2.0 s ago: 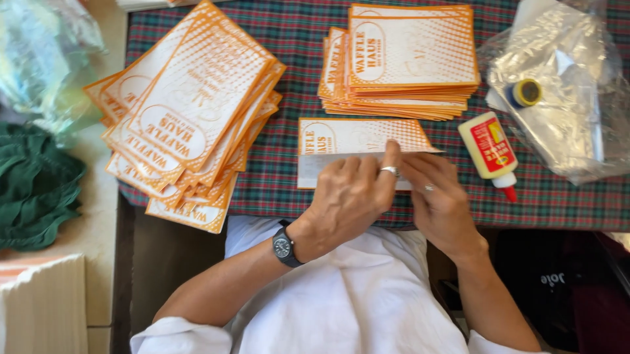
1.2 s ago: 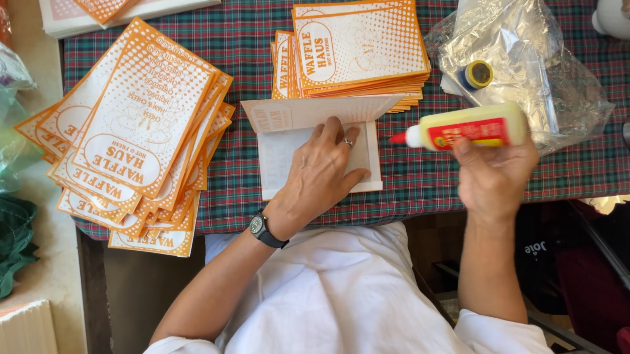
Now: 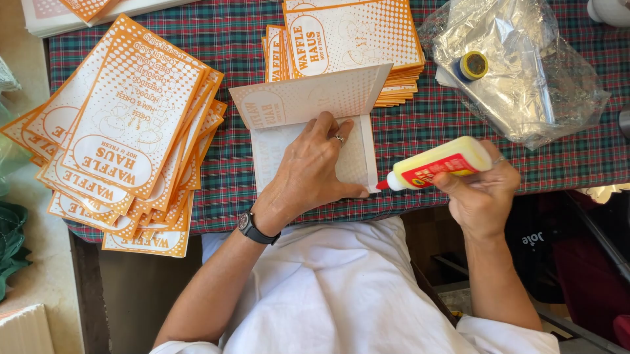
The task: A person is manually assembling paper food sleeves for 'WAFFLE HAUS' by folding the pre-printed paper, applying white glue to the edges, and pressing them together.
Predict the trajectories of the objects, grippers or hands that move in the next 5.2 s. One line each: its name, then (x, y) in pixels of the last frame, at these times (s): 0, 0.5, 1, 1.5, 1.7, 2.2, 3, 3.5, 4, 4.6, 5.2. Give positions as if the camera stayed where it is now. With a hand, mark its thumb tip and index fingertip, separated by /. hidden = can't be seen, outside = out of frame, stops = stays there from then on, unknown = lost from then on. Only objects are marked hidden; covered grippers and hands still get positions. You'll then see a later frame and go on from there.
white glue bottle with red nozzle: (438, 165) (428, 170) (332, 187) (416, 125) (443, 113) stops
orange and white Waffle Haus paper sleeve: (313, 136) (311, 133) (307, 126) (301, 128) (301, 125) (310, 129) (322, 149) (320, 153) stops
left hand: (363, 196)/(348, 127) (352, 181)/(346, 127) (342, 129)/(330, 160) (343, 144)/(323, 167) (349, 164)/(340, 167) (358, 171)/(350, 159) (299, 195)/(307, 187) (291, 197)/(303, 187) (297, 192)/(304, 186) (300, 194)/(303, 183) (338, 165)/(322, 169)
right hand: (438, 175)/(457, 157) (422, 182)/(443, 168) (328, 201)/(345, 181) (421, 132)/(436, 105) (443, 104)/(453, 90) (383, 123)/(380, 81) (377, 180)/(372, 181) (373, 183)/(367, 185) (371, 183)/(365, 185) (372, 181)/(366, 182) (374, 187)/(365, 121)

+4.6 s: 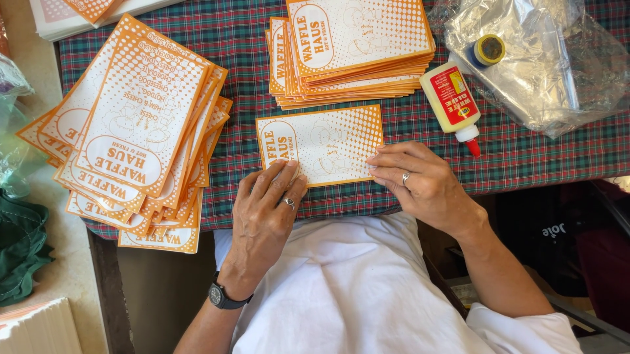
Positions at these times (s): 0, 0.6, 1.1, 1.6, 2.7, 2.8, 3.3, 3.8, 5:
white glue bottle with red nozzle: (451, 99) (451, 99) (451, 99) (451, 99) (453, 95) (451, 98) (506, 114) (463, 128) (494, 159)
orange and white Waffle Haus paper sleeve: (321, 147) (318, 145) (316, 148) (316, 153) (132, 116) stops
orange and white Waffle Haus paper sleeve: (360, 32) (360, 32) (360, 32) (349, 27) (343, 148) (343, 147) (344, 147) (346, 144) (342, 140)
left hand: (302, 187)/(305, 176) (339, 156)/(323, 161) (281, 141)/(268, 120) (342, 200)/(315, 143) (341, 187)/(337, 166) (340, 185)/(338, 168) (326, 143)/(320, 157) (371, 165)/(385, 160) (383, 176)/(369, 133)
right hand: (376, 173)/(370, 174) (380, 178)/(368, 110) (377, 180)/(365, 112) (392, 80)/(378, 41) (442, 123)/(481, 85) (446, 112)/(471, 91) (490, 133)/(527, 104) (455, 141)/(485, 125) (483, 174)/(516, 157)

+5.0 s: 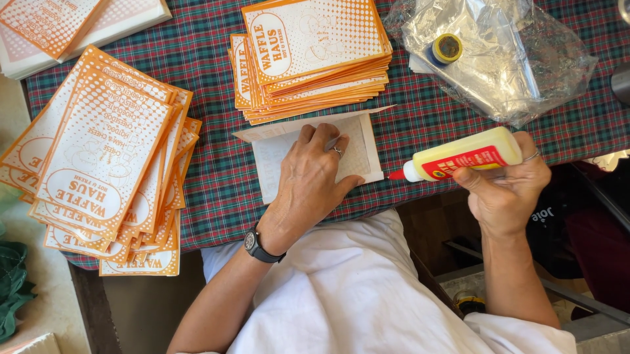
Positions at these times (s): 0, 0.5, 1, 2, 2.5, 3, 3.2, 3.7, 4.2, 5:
white glue bottle with red nozzle: (463, 156) (412, 170) (308, 192) (441, 115) stops
orange and white Waffle Haus paper sleeve: (317, 150) (313, 142) (302, 133) (318, 156) (316, 155) (318, 155) (318, 157) (318, 149) (308, 151) (244, 145)
orange and white Waffle Haus paper sleeve: (315, 37) (315, 37) (315, 37) (315, 37) (315, 37) (315, 37) (315, 37) (315, 37) (315, 37) (322, 73)
left hand: (360, 182)/(342, 142) (341, 166)/(338, 143) (302, 115)/(333, 141) (293, 201)/(297, 192) (294, 194)/(295, 184) (293, 194)/(294, 184) (292, 193)/(291, 187) (325, 137)/(323, 108) (313, 181)/(257, 118) (193, 184)/(213, 165)
right hand: (454, 171)/(484, 152) (404, 181)/(430, 166) (308, 206)/(325, 186) (374, 179)/(368, 183) (374, 178)/(367, 176) (372, 172)/(367, 155) (375, 179)/(363, 118) (372, 175)/(359, 113) (377, 176)/(357, 113) (369, 94)/(336, 88)

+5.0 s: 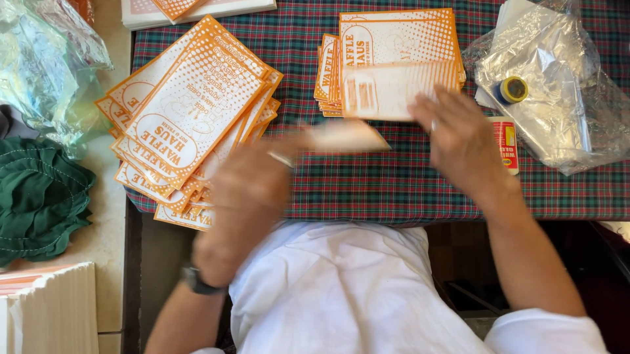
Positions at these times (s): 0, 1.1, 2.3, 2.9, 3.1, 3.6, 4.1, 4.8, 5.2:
white glue bottle with red nozzle: (502, 147) (523, 146) (478, 127) (496, 186) (512, 188) (454, 197) (372, 195) (491, 151) (491, 151)
orange and white Waffle Haus paper sleeve: (330, 138) (183, 87) stops
orange and white Waffle Haus paper sleeve: (400, 91) (376, 156) (371, 151) (370, 152) (371, 144) (368, 135) (369, 136) (354, 141) (358, 167)
left hand: (274, 162)/(296, 149) (382, 174)/(377, 198) (397, 196)/(396, 159) (399, 210)/(397, 156) (399, 195)/(397, 158) (382, 176)/(395, 160) (379, 159)/(388, 163) (368, 185)/(375, 172) (376, 208)/(380, 208)
right hand: (440, 120)/(411, 107) (506, 154)/(553, 147) (468, 130)/(497, 123) (491, 194)/(521, 183) (506, 199)/(537, 192) (447, 206)/(476, 197) (373, 209)/(399, 189) (433, 143)/(439, 114) (480, 146)/(410, 149)

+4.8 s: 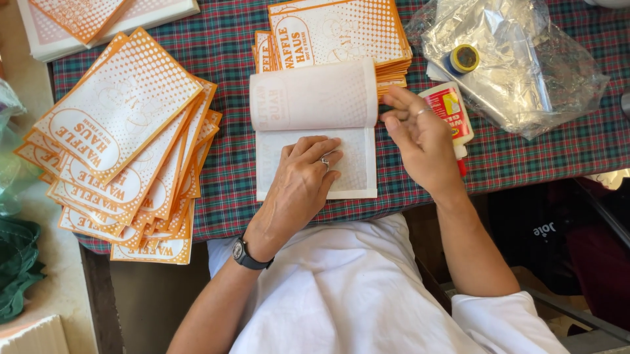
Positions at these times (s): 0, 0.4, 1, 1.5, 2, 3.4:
orange and white Waffle Haus paper sleeve: (315, 129) (319, 156) (318, 161) (319, 161) (321, 162) (171, 120)
orange and white Waffle Haus paper sleeve: (340, 34) (340, 34) (340, 34) (340, 34) (340, 34) (336, 148)
left hand: (336, 172)/(341, 157) (341, 195)/(343, 195) (296, 197)/(301, 193) (294, 194)/(301, 189) (308, 197)/(296, 196) (146, 145)/(121, 141)
right hand: (392, 118)/(392, 87) (435, 114)/(371, 128) (373, 191)/(368, 192) (374, 190)/(368, 193) (376, 193)/(367, 132) (381, 162)/(357, 157)

